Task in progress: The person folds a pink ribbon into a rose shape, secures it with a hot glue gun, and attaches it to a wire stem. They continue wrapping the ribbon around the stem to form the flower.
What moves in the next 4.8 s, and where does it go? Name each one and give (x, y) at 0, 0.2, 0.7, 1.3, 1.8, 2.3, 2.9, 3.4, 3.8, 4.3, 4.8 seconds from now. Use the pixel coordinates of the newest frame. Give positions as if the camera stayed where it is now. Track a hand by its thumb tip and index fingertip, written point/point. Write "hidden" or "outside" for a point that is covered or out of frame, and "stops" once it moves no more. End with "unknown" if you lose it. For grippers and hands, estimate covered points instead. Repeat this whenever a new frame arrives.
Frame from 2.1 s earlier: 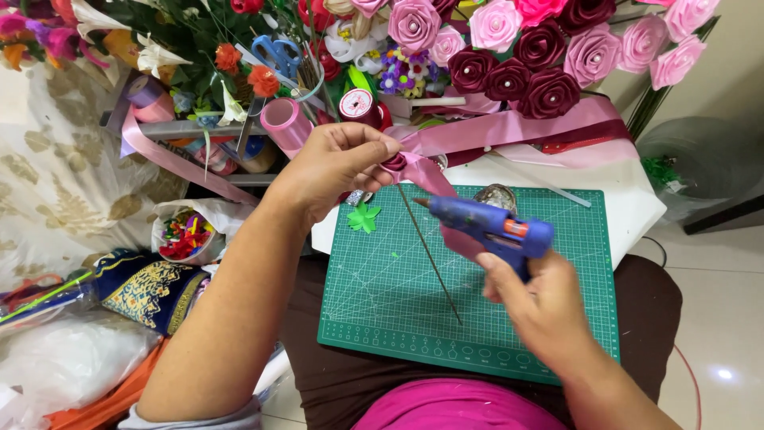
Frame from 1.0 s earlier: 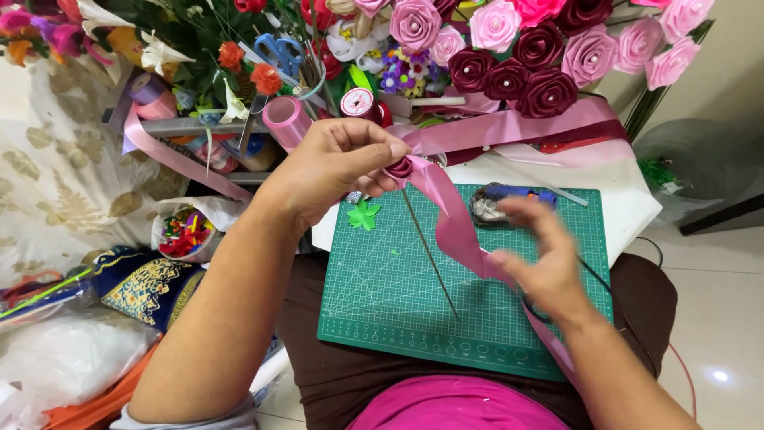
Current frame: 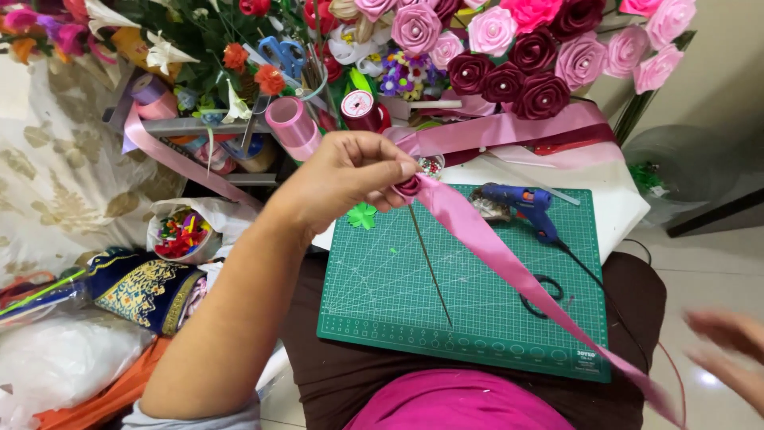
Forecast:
pink ribbon rose on wire stem: (408, 186) (430, 205) (443, 218) (480, 247) (440, 270) (425, 283) (410, 283) (424, 232) (439, 181) (439, 176) (429, 172)
left hand: (412, 171)/(414, 172) (437, 188)/(436, 190) (442, 205)/(446, 199) (475, 238)/(476, 233) (438, 278)/(422, 251) (423, 291)/(418, 273) (417, 287)/(411, 264) (419, 226)/(421, 212) (433, 174)/(436, 167) (441, 166)/(446, 163) (428, 163)/(432, 166)
right hand: (658, 339)/(655, 298) (536, 278)/(540, 224) (456, 237)/(446, 221) (475, 264)/(467, 246) (443, 282)/(435, 263) (430, 290)/(419, 275) (417, 288)/(412, 279) (427, 237)/(416, 227) (452, 185)/(446, 183) (455, 180)/(448, 172) (445, 187)/(459, 164)

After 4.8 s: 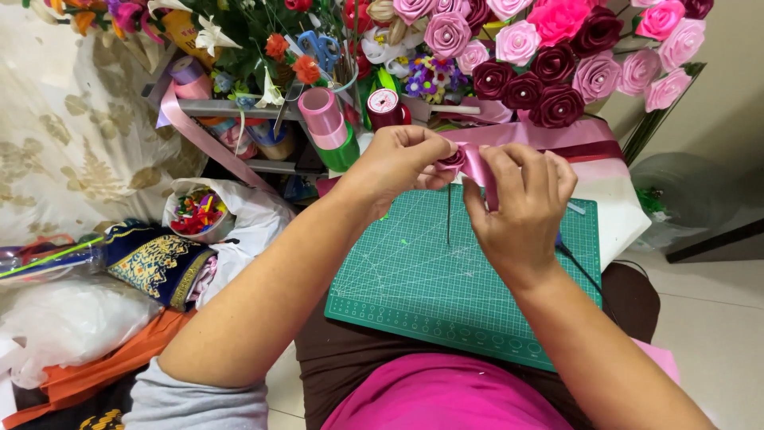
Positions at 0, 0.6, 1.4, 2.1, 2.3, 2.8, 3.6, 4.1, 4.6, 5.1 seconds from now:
pink ribbon rose on wire stem: (454, 158) (458, 158) (462, 176) (462, 205) (460, 229) (442, 275) (444, 291) (439, 291) (433, 261) (405, 252)
left hand: (453, 149)/(456, 153) (456, 147)/(458, 147) (462, 161)/(456, 159) (456, 196)/(456, 183) (422, 208)/(450, 204) (442, 286)/(444, 252) (444, 294)/(442, 275) (436, 289)/(436, 273) (429, 256)/(435, 242) (420, 231)/(423, 248)
right hand: (468, 172)/(484, 150) (476, 167)/(469, 161) (471, 195)/(466, 177) (459, 216)/(458, 203) (461, 241)/(459, 227) (448, 284)/(434, 266) (454, 290)/(444, 277) (450, 294)/(450, 272) (439, 269)/(444, 238) (499, 262)/(497, 218)

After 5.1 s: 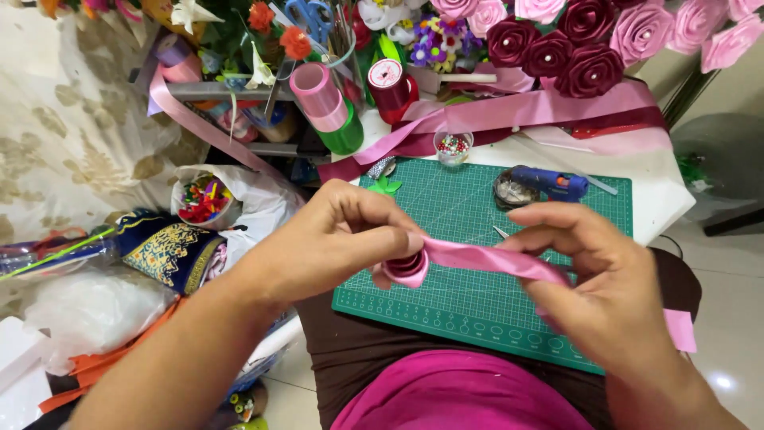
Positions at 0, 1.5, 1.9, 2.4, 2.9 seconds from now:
pink ribbon rose on wire stem: (407, 262) (437, 209) (447, 210) stops
blue hot glue gun: (552, 185) (602, 274) (572, 272) (570, 271) (583, 276)
left hand: (423, 241)/(427, 260) (449, 197)/(444, 214) (458, 199)/(453, 217) stops
right hand: (519, 269)/(516, 217) (588, 291)/(581, 278) (557, 294)/(565, 278) (557, 296)/(574, 271) (574, 301)/(587, 274)

